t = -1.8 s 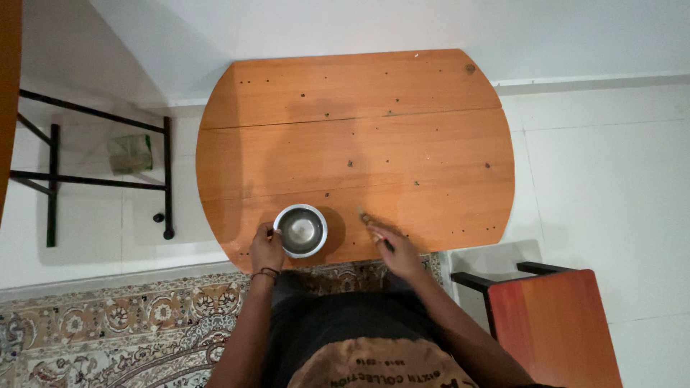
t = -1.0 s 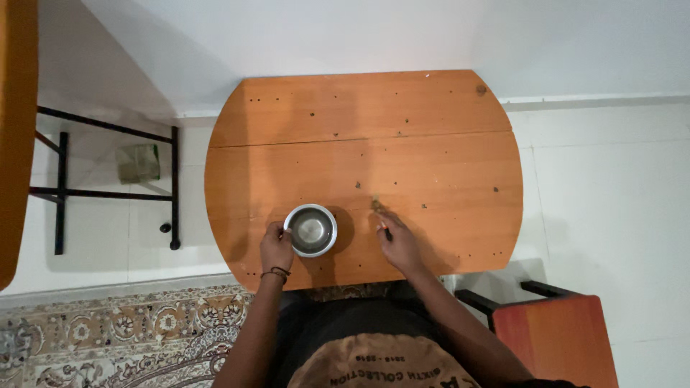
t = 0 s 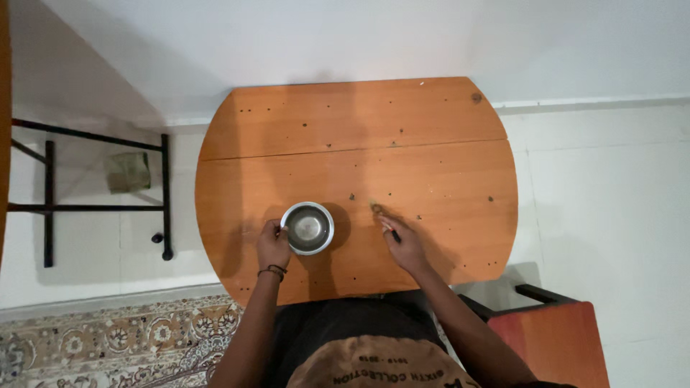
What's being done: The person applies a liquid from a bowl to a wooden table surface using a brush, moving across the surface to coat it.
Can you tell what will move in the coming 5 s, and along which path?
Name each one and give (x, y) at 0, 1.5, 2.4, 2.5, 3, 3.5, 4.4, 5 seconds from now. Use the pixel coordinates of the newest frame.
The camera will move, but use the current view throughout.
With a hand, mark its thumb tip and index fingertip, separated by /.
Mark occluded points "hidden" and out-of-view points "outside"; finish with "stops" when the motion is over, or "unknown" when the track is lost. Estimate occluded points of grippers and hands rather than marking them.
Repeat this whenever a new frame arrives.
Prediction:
small paintbrush with black-tipped handle: (385, 221) (387, 223) (371, 213) (375, 210) (368, 207) (357, 214) (350, 206) (358, 206)
right hand: (385, 230)/(381, 217) (384, 230)/(382, 215) (371, 222)/(367, 207) (374, 219)/(371, 204) (369, 216)/(364, 202) (354, 221)/(350, 208) (347, 213)/(347, 202) (356, 213)/(355, 201)

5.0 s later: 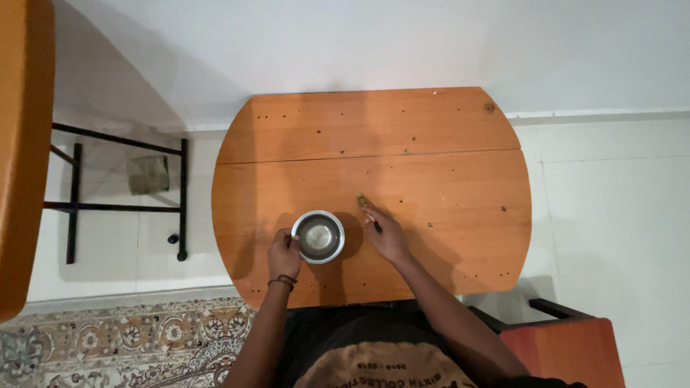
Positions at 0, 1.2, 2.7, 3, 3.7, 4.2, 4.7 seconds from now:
small steel bowl: (318, 237) (338, 234) (323, 237) (324, 236) (324, 236) (309, 241) (324, 237)
small paintbrush with black-tipped handle: (369, 213) (411, 214) (392, 212) (393, 213) (396, 209) (347, 210) (389, 206)
left hand: (296, 235)/(297, 233) (317, 231)/(316, 229) (301, 235)/(300, 232) (301, 235)/(300, 231) (302, 235)/(303, 233) (287, 244)/(286, 241) (301, 235)/(301, 232)
right hand: (367, 220)/(366, 208) (408, 220)/(408, 206) (388, 220)/(388, 205) (393, 223)/(391, 208) (394, 218)/(394, 203) (343, 217)/(340, 206) (387, 213)/(387, 200)

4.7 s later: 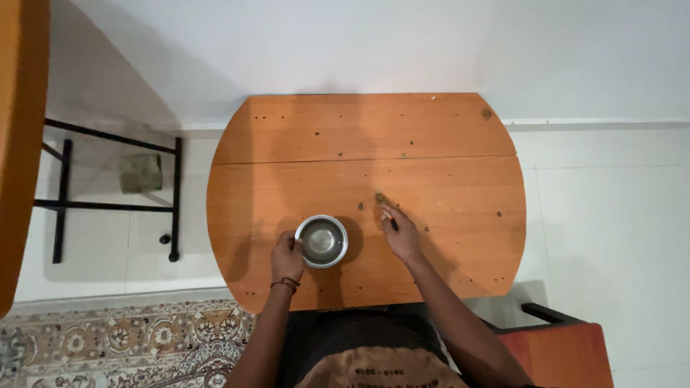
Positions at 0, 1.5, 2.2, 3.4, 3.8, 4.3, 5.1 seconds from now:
small paintbrush with black-tipped handle: (387, 210) (409, 210) (404, 209) (402, 202) (374, 205) (372, 197) (360, 192)
left hand: (299, 239)/(298, 236) (311, 236)/(313, 232) (312, 236)/(313, 232) (309, 234)/(310, 228) (307, 237)/(307, 232) (302, 238)/(303, 233) (300, 236)/(300, 233)
right hand: (384, 217)/(385, 205) (409, 216)/(409, 204) (408, 212)/(404, 202) (403, 211)/(402, 197) (369, 213)/(371, 199) (367, 204)/(369, 189) (357, 200)/(359, 187)

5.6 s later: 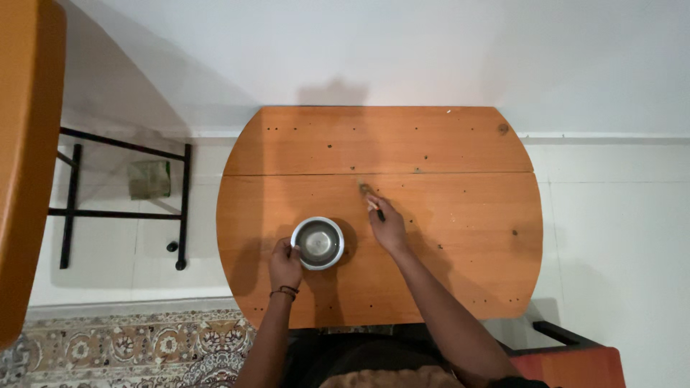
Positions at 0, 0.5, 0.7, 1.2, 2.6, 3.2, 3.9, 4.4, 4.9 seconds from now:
small steel bowl: (317, 242) (321, 240) (323, 242) (337, 244) (322, 243) (328, 240) (320, 243) (336, 241) (341, 241)
small paintbrush with black-tipped handle: (372, 202) (357, 201) (362, 197) (405, 199) (361, 184) (389, 186) (354, 185) (399, 185) (417, 185)
left hand: (297, 246)/(296, 242) (302, 249)/(298, 241) (306, 250)/(303, 242) (317, 246)/(315, 238) (304, 248)/(302, 240) (309, 246)/(307, 238) (300, 250)/(298, 242) (317, 247)/(315, 239) (321, 244)/(320, 238)
right hand: (371, 208)/(370, 194) (353, 209)/(354, 195) (360, 204)/(359, 191) (404, 205)/(404, 195) (363, 184)/(360, 181) (386, 188)/(389, 183) (357, 187)/(356, 185) (403, 189)/(403, 185) (414, 192)/(417, 189)

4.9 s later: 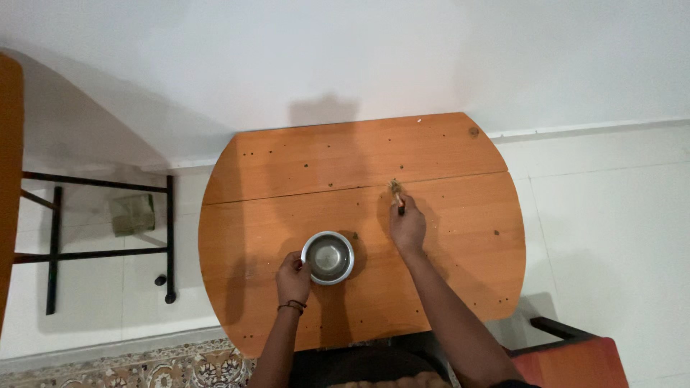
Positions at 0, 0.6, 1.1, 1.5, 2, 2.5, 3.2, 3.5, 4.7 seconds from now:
small paintbrush with black-tipped handle: (398, 197) (398, 193) (398, 186) (395, 193) (378, 195) (404, 181) (380, 177) (393, 178) (404, 207)
right hand: (396, 204)/(399, 200) (403, 193)/(398, 194) (398, 183)/(404, 189) (390, 198)/(397, 190) (380, 199)/(379, 198) (403, 179)/(410, 180) (383, 170)/(381, 174) (399, 173)/(398, 178) (405, 211)/(407, 205)

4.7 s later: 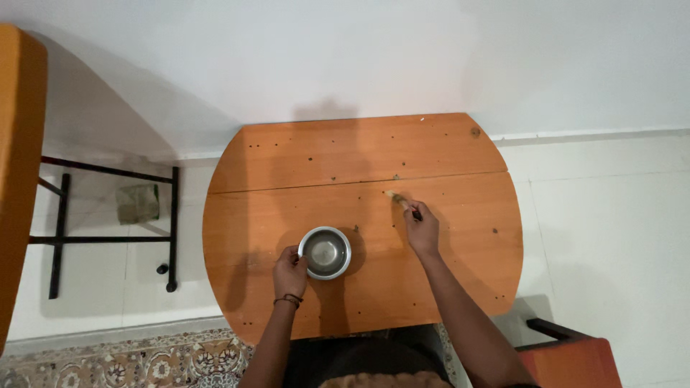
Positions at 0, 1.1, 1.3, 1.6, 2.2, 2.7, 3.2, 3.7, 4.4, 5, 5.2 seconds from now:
small steel bowl: (325, 252) (324, 254) (324, 253) (322, 254) (323, 256) (321, 255) (330, 250) (335, 248) (331, 246) (342, 223) (344, 217)
small paintbrush with black-tipped handle: (405, 205) (410, 199) (404, 199) (381, 205) (415, 206) (373, 215) (371, 248) (364, 253) (376, 238) (383, 216) (387, 209)
left hand: (304, 257)/(303, 250) (302, 257)/(302, 251) (302, 259)/(301, 253) (301, 258)/(301, 253) (302, 258)/(302, 251) (300, 259)/(300, 253) (310, 253)/(309, 246) (315, 253)/(314, 246) (311, 251)/(309, 245) (322, 229)/(319, 222) (327, 223)/(321, 218)
right hand: (407, 208)/(409, 203) (409, 202)/(412, 195) (399, 205)/(405, 194) (377, 209)/(379, 197) (414, 212)/(417, 202) (371, 222)/(370, 208) (379, 251)/(372, 243) (364, 257)/(363, 251) (391, 235)/(383, 236) (397, 216)/(386, 212) (398, 207)/(387, 203)

